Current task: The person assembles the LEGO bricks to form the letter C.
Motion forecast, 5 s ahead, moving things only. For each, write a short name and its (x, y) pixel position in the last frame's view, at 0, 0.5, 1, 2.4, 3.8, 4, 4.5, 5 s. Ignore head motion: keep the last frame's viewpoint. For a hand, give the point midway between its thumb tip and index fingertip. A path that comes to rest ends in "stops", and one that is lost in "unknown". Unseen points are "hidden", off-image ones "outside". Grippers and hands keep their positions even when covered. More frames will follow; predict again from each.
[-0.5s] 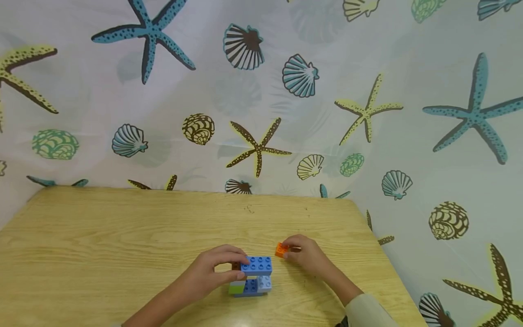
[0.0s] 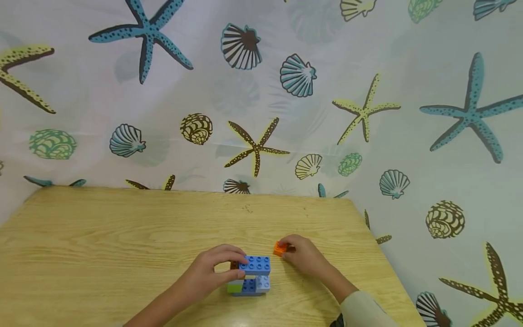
small orange LEGO brick: (279, 249) (281, 246) (275, 256) (273, 269) (270, 272) stops
right hand: (265, 241) (264, 239) (261, 249) (258, 261) stops

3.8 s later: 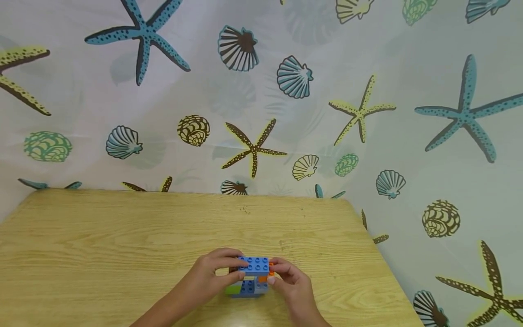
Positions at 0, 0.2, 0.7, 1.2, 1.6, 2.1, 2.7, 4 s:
small orange LEGO brick: (268, 273) (268, 273) (268, 274) (268, 274) (268, 275) (266, 267) (263, 253) (260, 257)
left hand: (236, 259) (237, 259) (238, 258) (227, 256) (226, 262) (227, 252) (226, 241) (223, 242)
right hand: (254, 260) (254, 260) (255, 259) (256, 259) (256, 262) (255, 253) (252, 240) (248, 241)

